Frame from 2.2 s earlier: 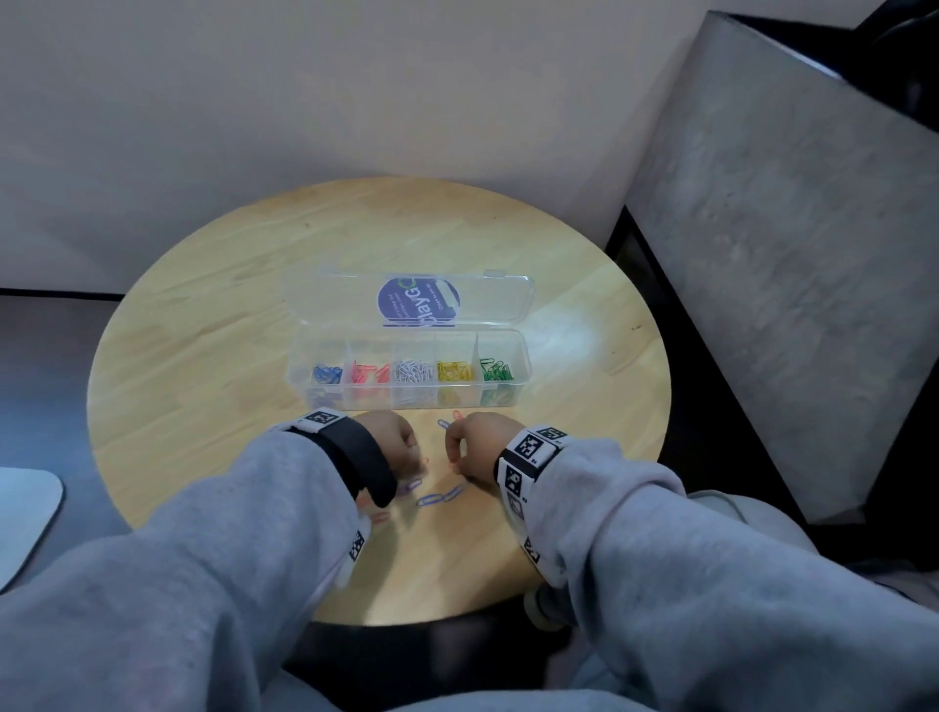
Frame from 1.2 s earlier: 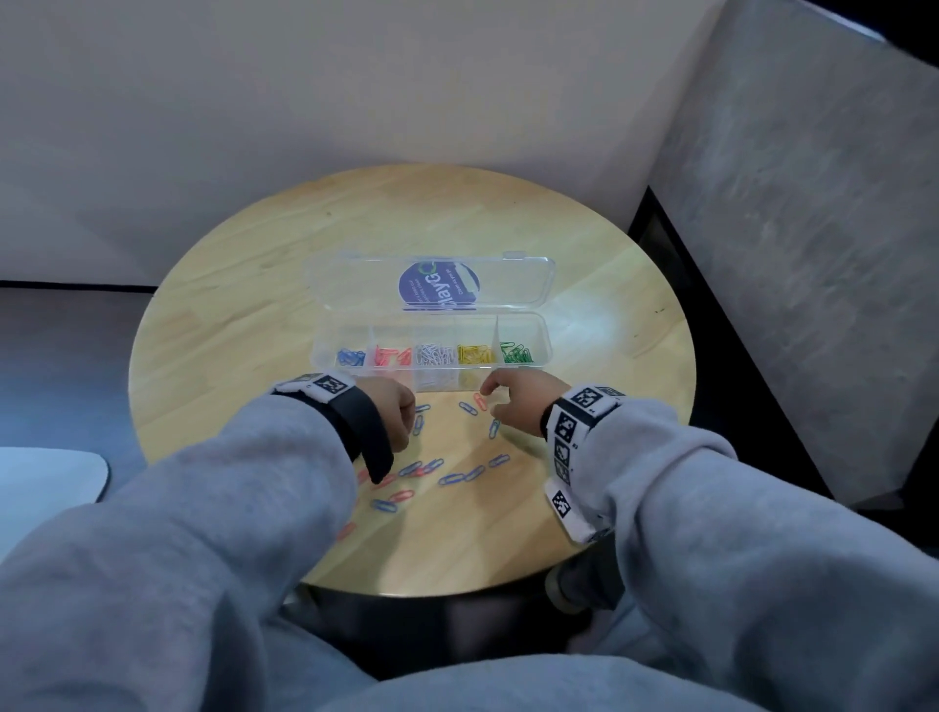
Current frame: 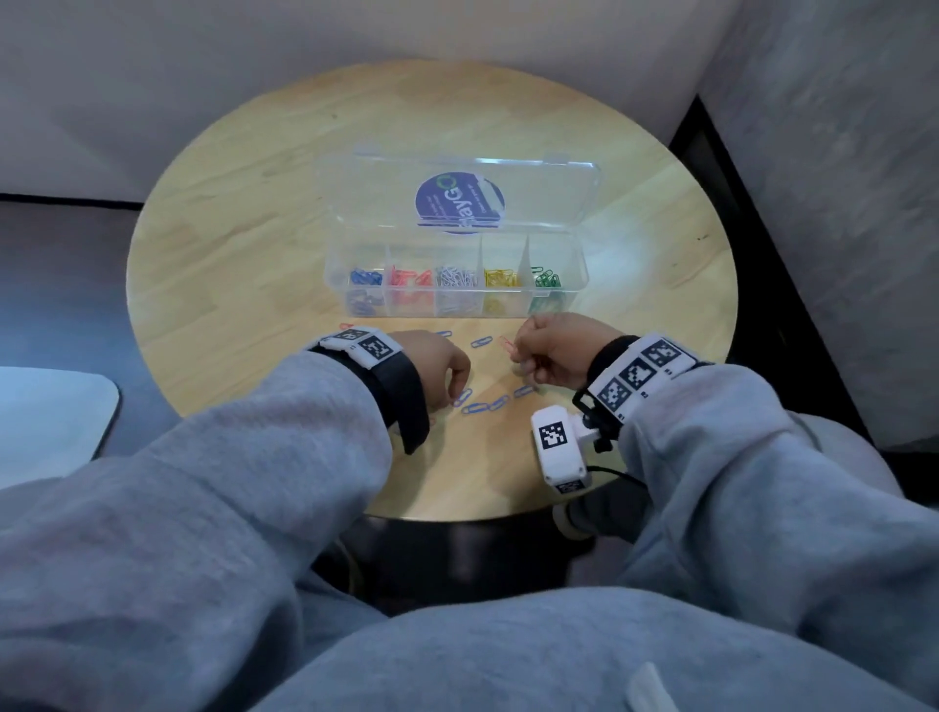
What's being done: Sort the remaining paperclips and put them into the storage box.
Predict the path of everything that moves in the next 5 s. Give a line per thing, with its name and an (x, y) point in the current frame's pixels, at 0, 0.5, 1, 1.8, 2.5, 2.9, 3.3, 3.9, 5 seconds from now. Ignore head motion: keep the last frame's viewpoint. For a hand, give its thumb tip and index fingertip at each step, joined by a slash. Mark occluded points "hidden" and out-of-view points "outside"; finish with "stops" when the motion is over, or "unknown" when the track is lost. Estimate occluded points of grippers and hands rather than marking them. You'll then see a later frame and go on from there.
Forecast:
bunch of red paperclips: hidden hidden (311, 361) (311, 352) (312, 345) (307, 343) (302, 341) (295, 338) hidden
bunch of red paperclips: (511, 348) (523, 373) hidden hidden (471, 374) (475, 367) (478, 376) hidden hidden
left hand: (443, 395)/(453, 394) (432, 369)/(420, 357) (317, 348)/(323, 353) (385, 410)/(373, 408) (316, 329)/(332, 325) (350, 368)/(332, 367) (359, 401)/(347, 391) (300, 331)/(297, 326) (366, 403)/(362, 394)
right hand: (518, 355)/(521, 343) (507, 356)/(505, 353) (418, 423)/(400, 397) (422, 415)/(431, 416) (446, 366)/(430, 363) (449, 348)/(453, 353) (435, 353)/(449, 359) (406, 403)/(415, 398) (437, 400)/(437, 392)

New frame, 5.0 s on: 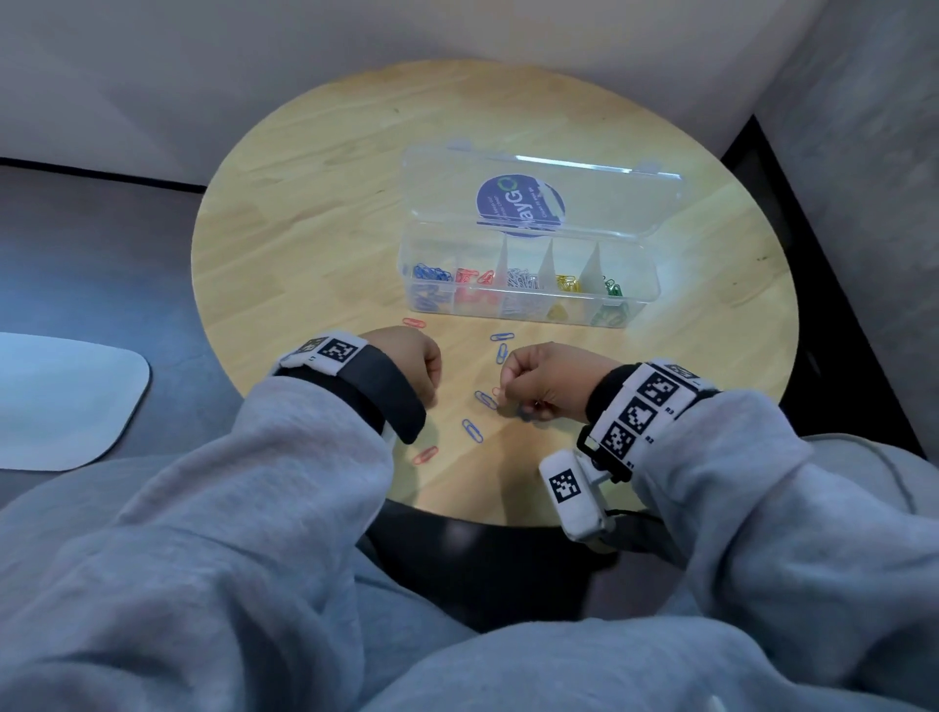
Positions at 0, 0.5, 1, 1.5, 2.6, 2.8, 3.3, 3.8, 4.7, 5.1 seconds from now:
bunch of red paperclips: hidden hidden (367, 330) hidden (403, 312) (411, 280) (474, 282) stops
bunch of red paperclips: hidden (512, 401) hidden hidden (552, 341) (538, 283) (482, 282) stops
left hand: (428, 399)/(427, 390) (427, 390)/(418, 383) (378, 317)/(383, 322) (410, 334)/(424, 323) (414, 297)/(423, 297) (419, 260)/(436, 257) (495, 210)/(491, 226) (394, 351)/(373, 336) (400, 381)/(388, 372) (464, 350)/(486, 335)
right hand: (502, 402)/(507, 394) (490, 393)/(489, 394) (439, 453)/(425, 436) (436, 451)/(425, 452) (546, 324)/(536, 313) (545, 266)/(522, 253) (518, 228)/(488, 234) (536, 353)/(518, 340) (588, 380)/(587, 364) (585, 400)/(576, 388)

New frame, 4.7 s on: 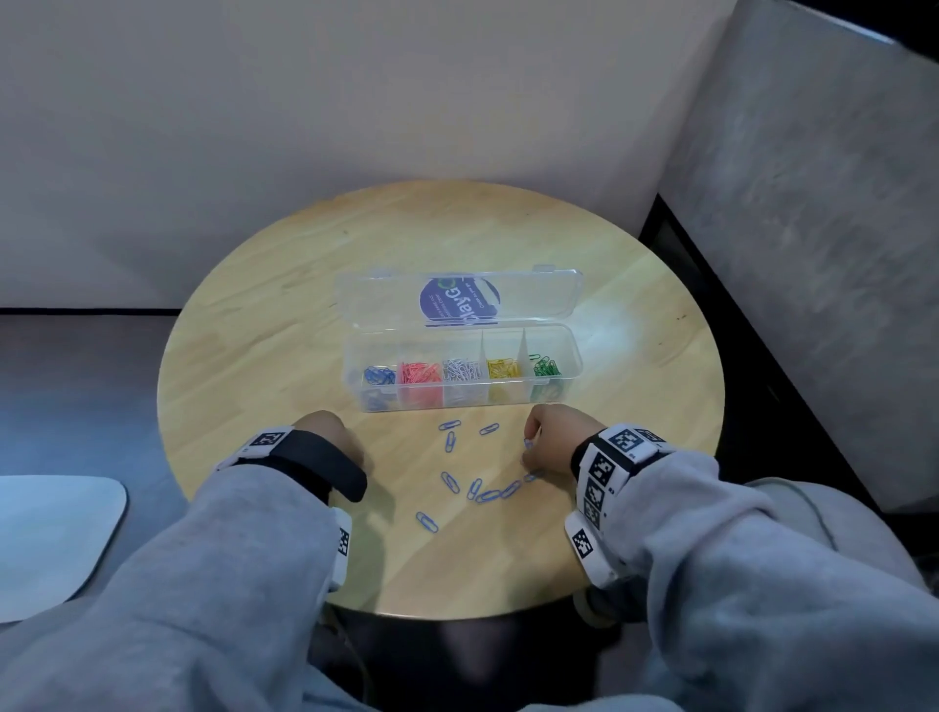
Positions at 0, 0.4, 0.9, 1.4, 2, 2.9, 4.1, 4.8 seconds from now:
bunch of blue paperclips: hidden hidden hidden hidden hidden (462, 464) (450, 443) (460, 464)
bunch of blue paperclips: (499, 492) (499, 492) (511, 486) (523, 479) (510, 488) (509, 463) (502, 463) (493, 481)
left hand: (354, 483)/(342, 476) (408, 446)/(425, 431) (420, 529)/(435, 516) (436, 492)/(432, 484) (430, 453)/(448, 449) (463, 476)/(453, 464) (449, 450)/(448, 435) (455, 469)/(449, 467)
right hand: (532, 456)/(530, 440) (532, 476)/(521, 465) (533, 474)/(527, 477) (539, 475)/(536, 475) (520, 473)/(515, 472) (514, 464)/(518, 457) (503, 457)/(501, 452) (508, 461)/(496, 460)

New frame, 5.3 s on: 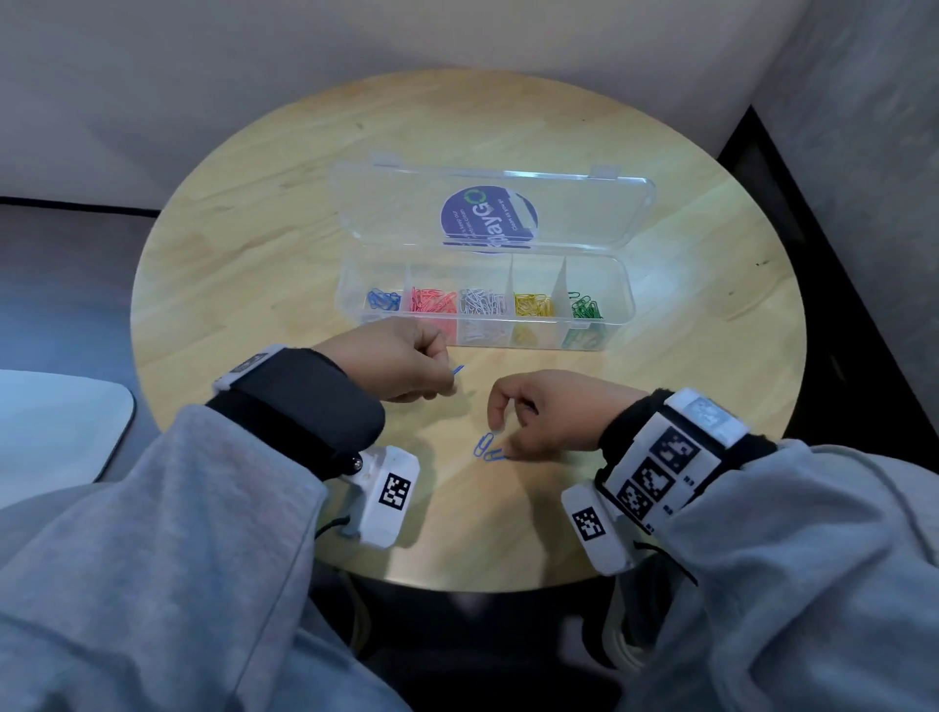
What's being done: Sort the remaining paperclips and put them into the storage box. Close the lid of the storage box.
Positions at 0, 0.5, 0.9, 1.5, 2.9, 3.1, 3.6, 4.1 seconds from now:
clear plastic storage box with hinged lid: (486, 288) (486, 288) (486, 288) (486, 288) (487, 314) stops
bunch of blue paperclips: (455, 371) (394, 388) (369, 381) (342, 261) hidden hidden hidden hidden
bunch of blue paperclips: (496, 452) (491, 464) (490, 440) (478, 296) hidden hidden hidden hidden
left hand: (449, 391)/(436, 379) (420, 380)/(449, 371) (388, 365)/(411, 367) (350, 199)/(369, 231) (346, 339)/(375, 320) (381, 359)/(389, 305) (393, 344)/(386, 303) (390, 336)/(377, 309)
right hand: (507, 449)/(496, 433) (500, 458)/(489, 449) (501, 440)/(503, 441) (459, 298)/(468, 286) (598, 353)/(572, 293) (612, 362)/(571, 307) (593, 362)/(572, 327) (598, 354)/(581, 314)

